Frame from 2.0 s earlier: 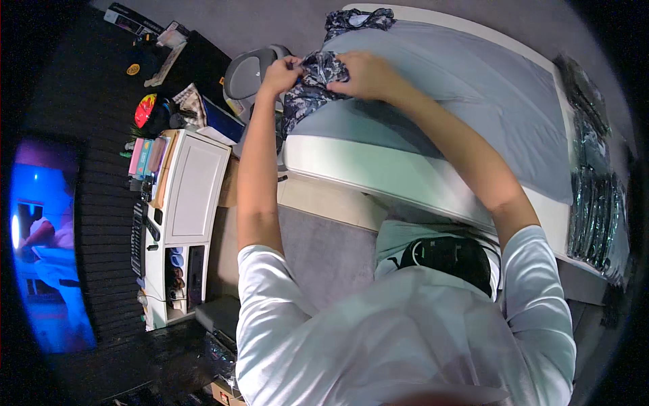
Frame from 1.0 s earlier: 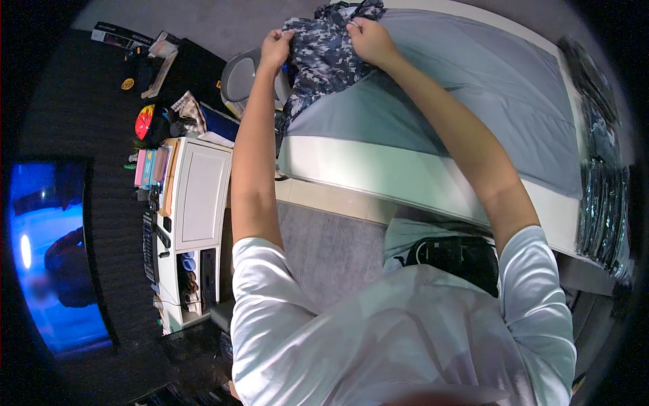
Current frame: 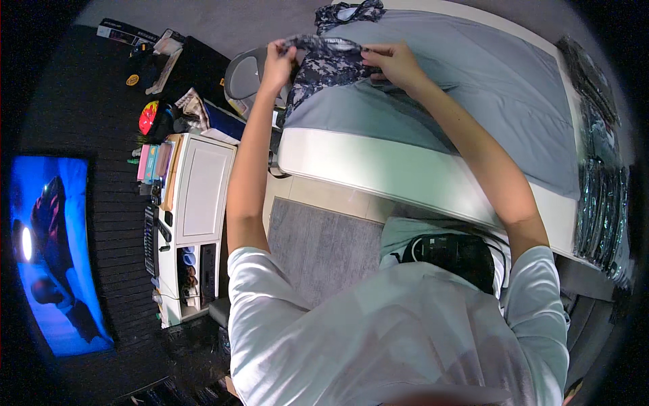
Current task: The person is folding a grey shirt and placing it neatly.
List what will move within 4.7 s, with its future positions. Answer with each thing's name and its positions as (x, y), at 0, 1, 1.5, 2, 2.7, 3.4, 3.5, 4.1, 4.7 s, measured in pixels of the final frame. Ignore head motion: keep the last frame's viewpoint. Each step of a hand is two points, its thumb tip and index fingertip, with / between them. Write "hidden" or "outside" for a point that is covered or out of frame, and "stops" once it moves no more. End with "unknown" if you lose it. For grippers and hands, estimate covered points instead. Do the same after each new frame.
grey shirt with camouflage sleeves: (446, 81) (450, 82) (454, 84) (460, 88) (453, 89) (450, 89) (452, 89) (457, 84) (445, 83)
left hand: (292, 47)/(287, 43) (325, 80)/(317, 59) (303, 109)/(310, 100) (314, 104)/(320, 99) (325, 62)/(321, 58) (373, 67)/(369, 60) (378, 68)/(373, 62) (383, 59)/(358, 44) (345, 60)/(330, 52)
right hand: (363, 50)/(359, 46) (362, 44)/(359, 41) (386, 75)/(371, 62) (383, 75)/(381, 68) (378, 67)/(375, 62) (511, 89)/(523, 99) (518, 92)/(529, 102) (558, 101)/(562, 109) (561, 101)/(566, 106)

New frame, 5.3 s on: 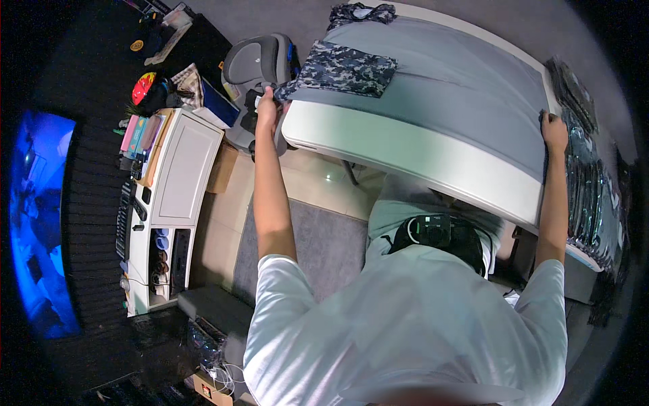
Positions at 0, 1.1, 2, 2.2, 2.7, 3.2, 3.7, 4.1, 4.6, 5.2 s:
grey shirt with camouflage sleeves: (436, 83) (446, 91) (446, 91) (451, 88) (452, 86) (452, 86) (466, 102) (450, 100) (432, 92) (421, 85)
left hand: (264, 88)/(278, 96) (385, 30)/(368, 33) outside outside outside outside outside (301, 40)/(288, 34) (294, 76)/(292, 69) (292, 96)/(283, 90)
right hand: (543, 109)/(547, 113) (525, 77)/(529, 84) (548, 63)/(547, 59) (559, 64)/(557, 60) (560, 67)/(559, 63) (562, 79)/(564, 74) (567, 143)/(566, 133) (539, 141)/(538, 128) (493, 126)/(493, 119) (329, 68)/(341, 59)

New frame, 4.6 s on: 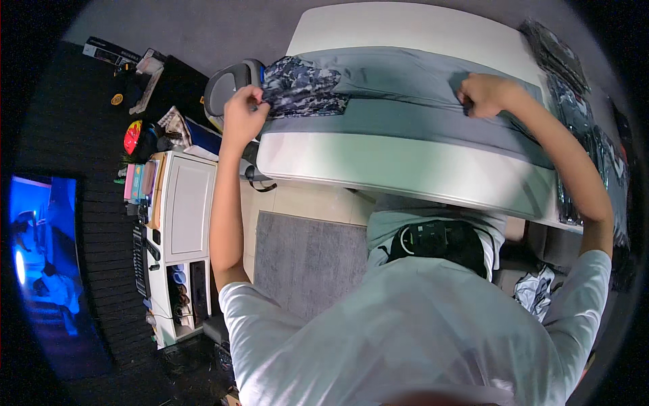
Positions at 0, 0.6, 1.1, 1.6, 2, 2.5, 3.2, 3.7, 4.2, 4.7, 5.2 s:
left hand: (264, 106)/(260, 100) (266, 126)/(256, 122) (256, 97)/(248, 85) (261, 81)/(252, 99) (247, 87)/(250, 97) (262, 89)/(251, 98) (238, 70)/(240, 74) (261, 73)/(256, 79) (262, 70)/(253, 78) (254, 69)/(259, 68) (255, 73)/(261, 70)
right hand: (474, 114)/(474, 106) (296, 91)/(308, 78) (300, 78)/(307, 71) (312, 62)/(313, 60) (314, 72)/(311, 63) (320, 69)/(312, 57) (311, 68)/(302, 64) (320, 62)/(312, 59) (341, 64)/(342, 58) (340, 63)/(342, 49) (317, 83)/(314, 62)

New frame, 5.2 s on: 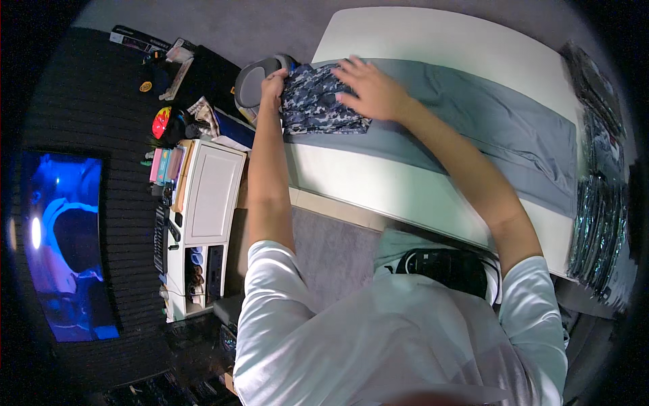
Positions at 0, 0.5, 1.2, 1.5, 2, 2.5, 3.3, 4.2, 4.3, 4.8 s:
grey shirt with camouflage sleeves: (436, 114) (436, 113) (428, 109) (432, 112) (451, 126) (456, 118) (461, 126) (448, 121) (449, 121) (441, 119)
left hand: (282, 74)/(288, 70) (280, 70)/(282, 72) (290, 111)/(279, 120) (286, 109)/(277, 108) (337, 80)/(329, 64) (526, 170)/(531, 152) (529, 171)/(526, 159) (518, 159)/(515, 154) (518, 161)/(515, 156) (520, 167)/(521, 163)
right hand: (340, 96)/(339, 71) (342, 115)/(339, 90) (349, 82)/(348, 64) (353, 83)/(347, 71) (483, 100)/(489, 90) (562, 122)/(572, 133) (559, 179)/(560, 169) (569, 188)/(567, 181) (570, 187)/(568, 183) (568, 147)/(579, 153)

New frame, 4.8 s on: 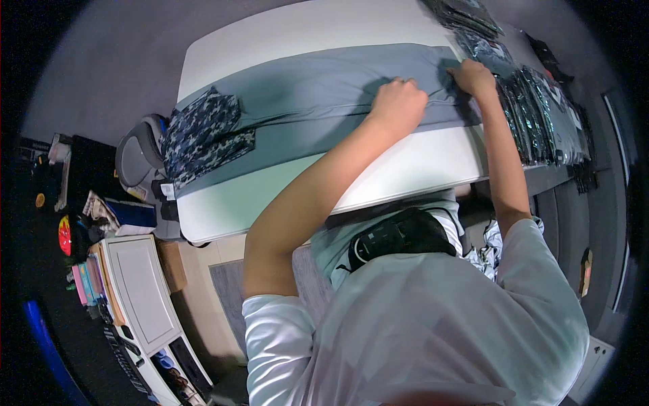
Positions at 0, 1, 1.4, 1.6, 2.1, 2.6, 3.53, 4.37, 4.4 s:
grey shirt with camouflage sleeves: (319, 104) (365, 92) (370, 110) (346, 98) (317, 106) (318, 110) (326, 107) (351, 112) (349, 112)
left hand: (416, 107)/(415, 103) (495, 96)/(493, 77) (430, 26)/(422, 21) (236, 53)/(286, 54) (246, 98)/(233, 73) (238, 122)/(223, 100) (358, 75)/(331, 56) (313, 98)/(313, 101) (300, 95)/(302, 104)
right hand: (452, 70)/(465, 71) (509, 24)/(502, 20) outside (276, 41)/(267, 25) (342, 66)/(343, 61) (365, 53)/(371, 46) (402, 73)/(398, 83) (304, 77)/(323, 85) (296, 83)/(314, 90)

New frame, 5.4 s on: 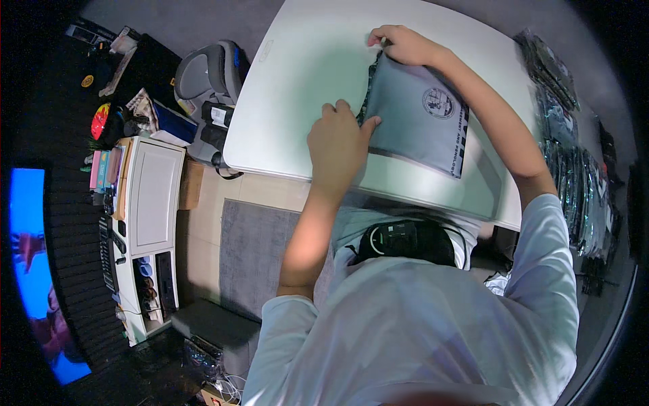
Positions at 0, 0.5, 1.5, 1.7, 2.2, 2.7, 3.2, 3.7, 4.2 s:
grey shirt with camouflage sleeves: (416, 112) (412, 110) (427, 62) (420, 61) (414, 61) (416, 68) (419, 64) stops
left hand: (376, 120)/(348, 120) (374, 127)/(348, 118) (374, 79)/(390, 66) (369, 36)/(367, 36) (375, 29)/(363, 36) (373, 24)/(359, 31) (398, 36)/(387, 37) (398, 43)/(384, 45) (401, 43)/(388, 44)
right hand: (386, 47)/(377, 41) (385, 57)/(379, 56) (480, 95)/(470, 82) (466, 59)/(465, 56) (463, 50)/(467, 52) (458, 41)/(463, 56) (418, 46)/(426, 44) (417, 77)/(422, 71) (434, 43)/(449, 53)

